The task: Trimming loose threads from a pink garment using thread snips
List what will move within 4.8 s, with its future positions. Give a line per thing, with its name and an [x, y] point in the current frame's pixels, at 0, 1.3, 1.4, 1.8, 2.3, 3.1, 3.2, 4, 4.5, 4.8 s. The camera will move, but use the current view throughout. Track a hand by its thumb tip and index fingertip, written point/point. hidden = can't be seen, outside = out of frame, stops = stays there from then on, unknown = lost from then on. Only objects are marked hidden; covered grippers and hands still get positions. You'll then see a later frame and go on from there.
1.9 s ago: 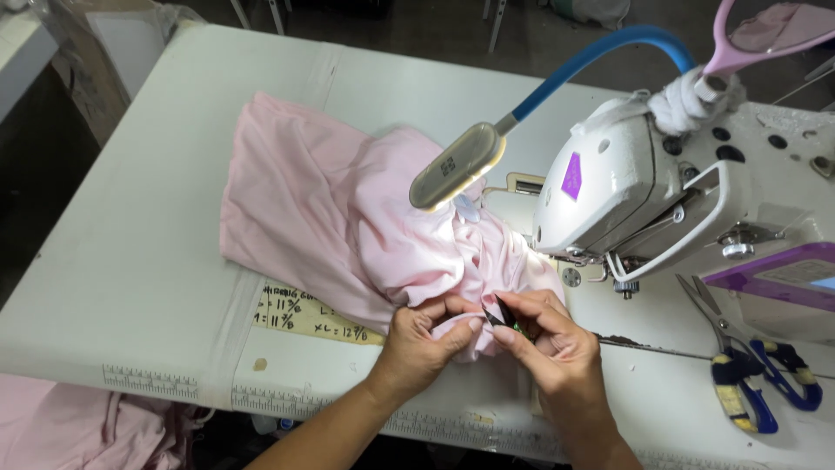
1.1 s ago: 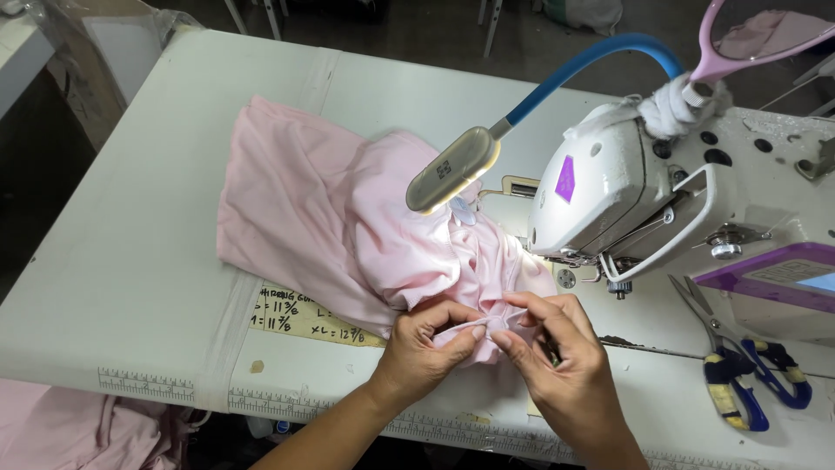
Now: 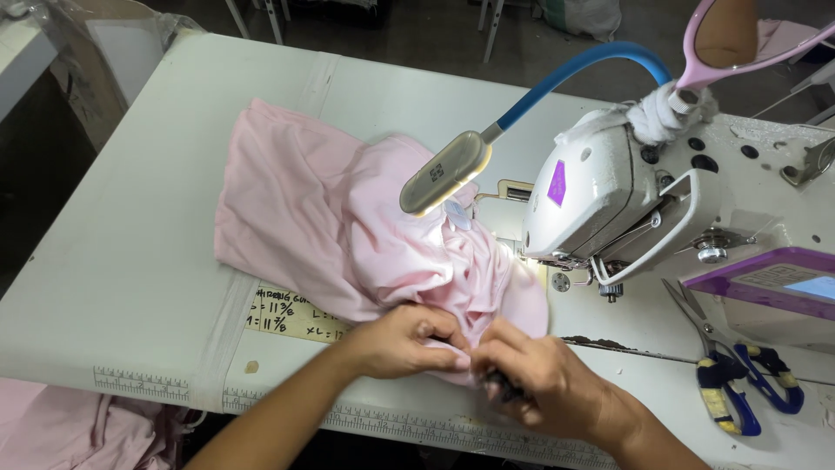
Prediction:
black and green thread snips: [502, 384] [513, 376] [513, 377] [521, 376] [495, 385] [532, 370] [538, 372] [532, 378] [549, 359] [533, 357]
left hand: [466, 366]/[466, 359] [469, 362]/[472, 363] [471, 367]/[474, 362] [463, 370]/[464, 371] [455, 372]/[452, 372] [477, 336]/[484, 340] [481, 344]/[488, 344] [484, 363]/[490, 357] [457, 338]/[453, 346] [496, 363]/[486, 363]
right hand: [486, 378]/[477, 371] [520, 357]/[491, 349] [533, 366]/[491, 355] [509, 385]/[492, 370] [482, 382]/[470, 389] [512, 376]/[512, 346] [519, 381]/[518, 351] [513, 372]/[511, 354] [517, 346]/[513, 350] [498, 343]/[498, 348]

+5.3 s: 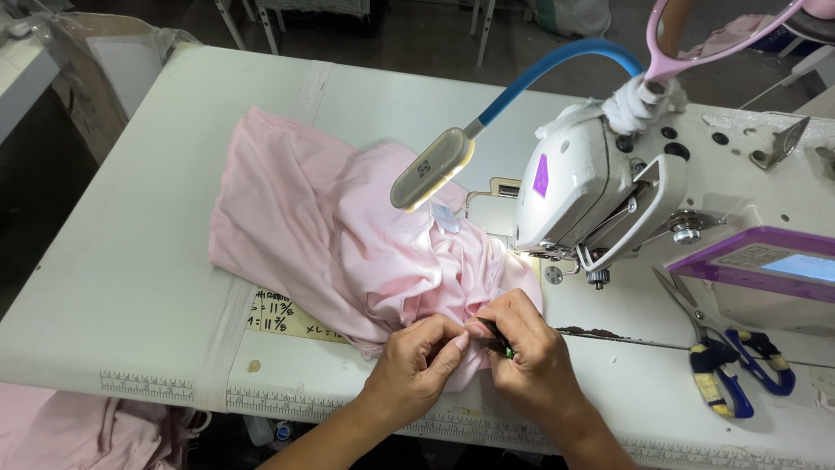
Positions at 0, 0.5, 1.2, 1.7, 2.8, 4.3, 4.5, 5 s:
black and green thread snips: [500, 341] [512, 348] [522, 343] [527, 343] [505, 327] [533, 340] [531, 346] [527, 338]
left hand: [466, 340]/[471, 344] [468, 340]/[469, 347] [463, 343]/[469, 350] [477, 338]/[477, 345] [458, 321]/[463, 320] [463, 332]/[469, 323] [468, 336]/[476, 325] [454, 328]/[475, 326]
right hand: [494, 343]/[478, 329] [480, 344]/[470, 326] [496, 331]/[485, 326] [497, 324]/[484, 321] [478, 321]/[475, 306] [488, 339]/[497, 301] [494, 343]/[486, 314] [492, 331]/[482, 320]

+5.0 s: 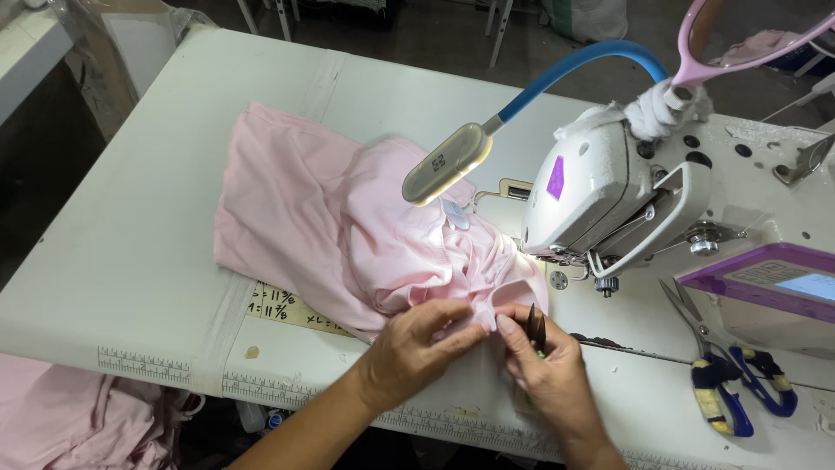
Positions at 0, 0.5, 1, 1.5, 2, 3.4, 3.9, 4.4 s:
black and green thread snips: [536, 339] [519, 344] [514, 364] [489, 323] [480, 319] stops
left hand: [462, 324]/[485, 324] [470, 343]/[470, 316] [458, 313]/[468, 302] [458, 318]/[464, 297] [456, 316]/[466, 291] stops
right hand: [500, 330]/[490, 319] [484, 319]/[492, 330] [477, 364]/[481, 337] [490, 329]/[489, 305] stops

